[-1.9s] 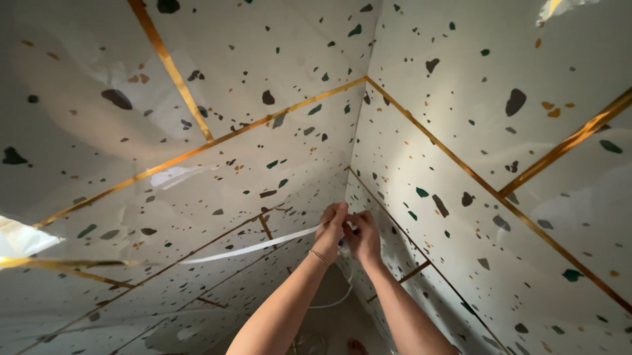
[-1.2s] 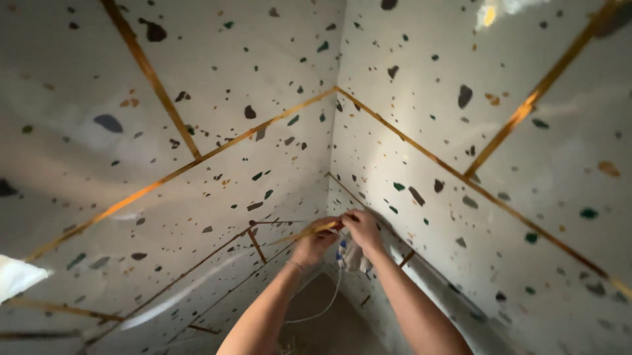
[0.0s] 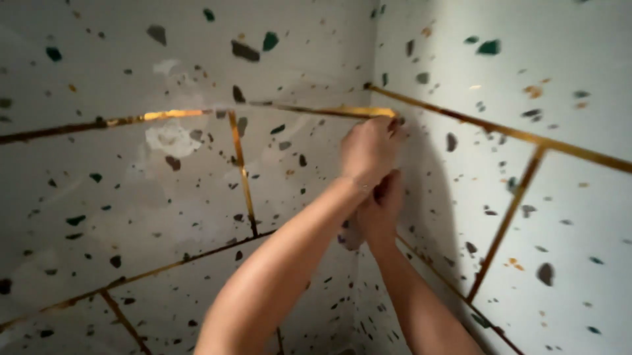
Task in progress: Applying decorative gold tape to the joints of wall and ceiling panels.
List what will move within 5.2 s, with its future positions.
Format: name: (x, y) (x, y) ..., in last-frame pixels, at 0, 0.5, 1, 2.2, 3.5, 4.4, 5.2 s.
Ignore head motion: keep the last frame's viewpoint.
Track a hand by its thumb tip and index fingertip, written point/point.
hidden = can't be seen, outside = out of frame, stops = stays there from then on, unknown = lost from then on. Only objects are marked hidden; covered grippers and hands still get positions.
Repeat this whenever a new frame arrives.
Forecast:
gold tape strip with white backing: (351, 112) (344, 95) (345, 112) (359, 114) (345, 82) (345, 97) (322, 83)
grey cloth with blue trim: (352, 234) (396, 190) (418, 176) (402, 189) (444, 174) (461, 176) (479, 123)
left hand: (403, 128)/(394, 128) (382, 118)/(396, 108) (384, 142)/(397, 103) (393, 105)/(398, 94) (411, 116)/(407, 104) (411, 103)/(403, 80) (332, 114)/(344, 84)
right hand: (365, 179)/(377, 176) (393, 108)/(403, 74) (419, 116)/(408, 96) (422, 104)/(415, 104) (414, 123)/(421, 108) (413, 109)/(439, 118) (407, 83)/(404, 86)

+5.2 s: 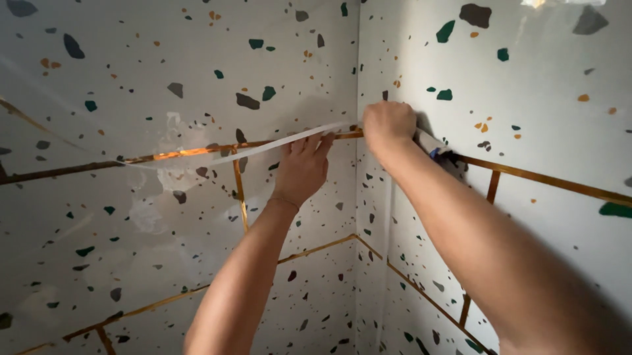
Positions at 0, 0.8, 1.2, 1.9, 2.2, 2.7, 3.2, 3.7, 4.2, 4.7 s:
gold tape strip with white backing: (311, 133) (315, 143) (312, 144) (316, 145) (316, 146) (316, 151) (314, 152) (308, 146) (273, 126) (261, 104)
grey cloth with blue trim: (441, 156) (403, 132) (402, 129) (403, 132) (405, 133) (409, 137) (406, 135) (406, 147) (330, 206) (268, 138)
left hand: (321, 156)/(328, 133) (326, 152)/(340, 132) (324, 150)/(335, 131) (327, 153)/(337, 135) (327, 154)/(337, 136) (330, 157)/(339, 140) (328, 157)/(337, 139) (335, 163)/(333, 134) (275, 153)/(279, 135) (224, 125)/(232, 99)
right hand: (380, 129)/(378, 131) (357, 127)/(359, 128) (358, 123)/(359, 125) (359, 129)/(361, 130) (361, 127)/(363, 130) (362, 136)/(366, 135) (360, 129)/(360, 130) (354, 129)/(354, 115) (341, 190)/(339, 170) (264, 163)/(261, 153)

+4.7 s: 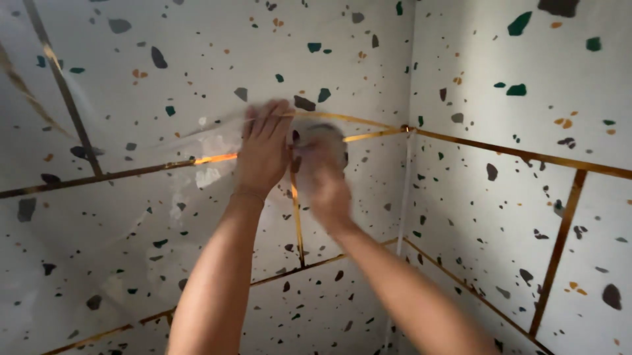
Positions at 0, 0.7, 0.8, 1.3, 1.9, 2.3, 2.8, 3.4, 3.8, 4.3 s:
gold tape strip with white backing: (316, 115) (315, 128) (318, 126) (317, 123) (323, 134) (327, 137) (327, 138) (310, 141) (267, 123) hidden
grey cloth with blue trim: (321, 150) (347, 161) (347, 162) (361, 172) (388, 204) (386, 192) (382, 188) (353, 207) (272, 248) hidden
left hand: (280, 138)/(290, 111) (282, 147)/(285, 126) (280, 145)/(284, 124) (286, 139)/(282, 116) (371, 153)/(375, 129) (375, 157)/(385, 128) (370, 161)/(372, 141) (356, 158)/(365, 124) (174, 169)/(210, 160) unknown
right hand: (317, 175)/(313, 165) (336, 162)/(352, 139) (325, 172)/(336, 144) (352, 187)/(353, 157) (391, 164)/(400, 144) (384, 150)/(399, 132) (383, 142)/(387, 138) (362, 170)/(384, 140) (307, 178)/(330, 160) unknown

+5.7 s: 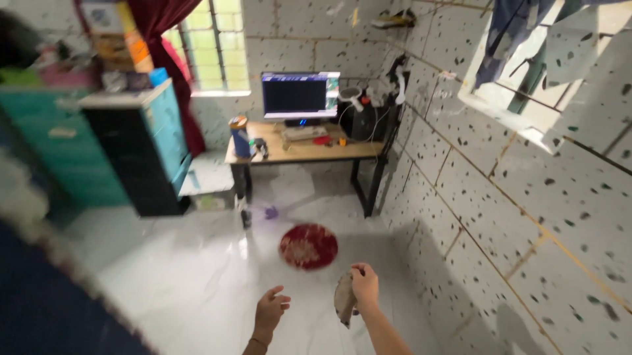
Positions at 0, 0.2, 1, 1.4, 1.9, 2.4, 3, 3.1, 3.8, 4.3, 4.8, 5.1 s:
grey cloth with blue trim: (345, 298) (334, 241) (340, 167) (344, 173) (342, 183) (350, 194) (369, 195) (368, 211) (305, 346) outside outside hidden
small black-handled scissors: (329, 144) (329, 144) (329, 144) (329, 144) (331, 157) (333, 154) (388, 177) (386, 193) (310, 344) outside hidden hidden
left hand: (281, 296)/(283, 287) (291, 234)/(293, 231) (312, 165)/(313, 165) (324, 158)/(322, 159) (331, 166)/(333, 162) (338, 162)/(337, 157) (386, 193)/(398, 187) (386, 210)/(399, 208) outside outside unknown
right hand: (355, 269)/(353, 267) (344, 218)/(343, 218) (345, 155)/(345, 156) (345, 161)/(345, 163) (344, 176)/(344, 179) (356, 185)/(355, 186) (392, 189)/(396, 189) (393, 208)/(398, 209) outside outside unknown

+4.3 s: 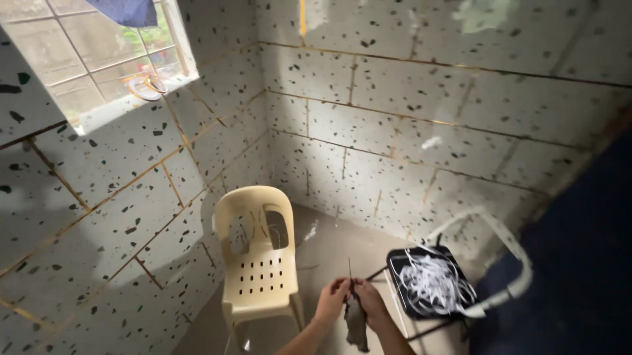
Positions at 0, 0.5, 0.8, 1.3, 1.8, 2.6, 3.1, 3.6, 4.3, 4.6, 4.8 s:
gold tape strip with white backing: hidden (243, 104) (243, 104) (243, 104) (243, 104) (262, 104) stops
grey cloth with blue trim: (357, 324) (344, 221) (338, 175) (323, 140) (310, 123) (275, 111) (276, 118) (276, 114) (277, 111) (278, 109) (279, 115)
small black-handled scissors: (351, 284) (339, 172) (331, 133) (319, 102) (301, 83) (273, 67) (273, 73) (274, 70) (272, 67) (272, 66) (273, 71)
left hand: (348, 281)/(353, 281) (337, 188)/(336, 188) (330, 154)/(329, 154) (303, 129)/(302, 130) (271, 97)/(264, 97) (268, 95)/(267, 99) stops
right hand: (354, 282)/(349, 279) (341, 196)/(337, 198) (331, 157)/(329, 157) (314, 126)/(312, 127) (300, 112)/(298, 113) (275, 101)/(270, 102) (276, 108)/(271, 109) (276, 104)/(271, 106) (274, 102)/(271, 104) (275, 100)/(272, 103) (275, 106)/(272, 109)

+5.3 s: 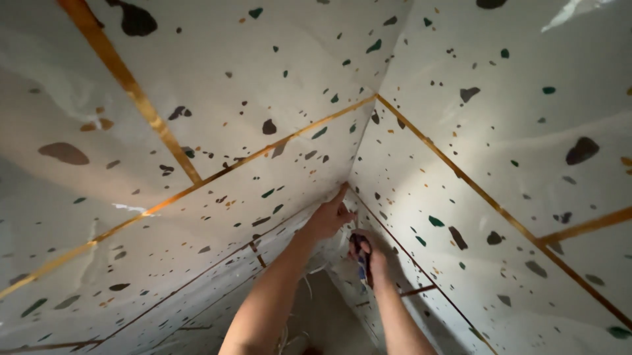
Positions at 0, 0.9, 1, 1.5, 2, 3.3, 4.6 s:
gold tape strip with white backing: (318, 202) (320, 192) (319, 192) (327, 192) (322, 188) (310, 188) (310, 188)
grey cloth with blue trim: (361, 270) (372, 268) (371, 270) (370, 270) (371, 268) (335, 261) (310, 229)
small black-handled scissors: (358, 242) (363, 232) (362, 232) (365, 230) (367, 233) (316, 231) (281, 263)
left hand: (353, 216)/(344, 183) (354, 214)/(341, 175) (354, 214)/(341, 176) (359, 221)/(348, 179) (362, 222)/(347, 178) (321, 245)/(321, 215) (293, 278)/(287, 241)
right hand: (363, 241)/(351, 232) (370, 237)/(359, 226) (369, 236)/(358, 225) (370, 232)/(360, 224) (372, 237)/(362, 226) (353, 247)/(351, 240) (329, 219)/(322, 208)

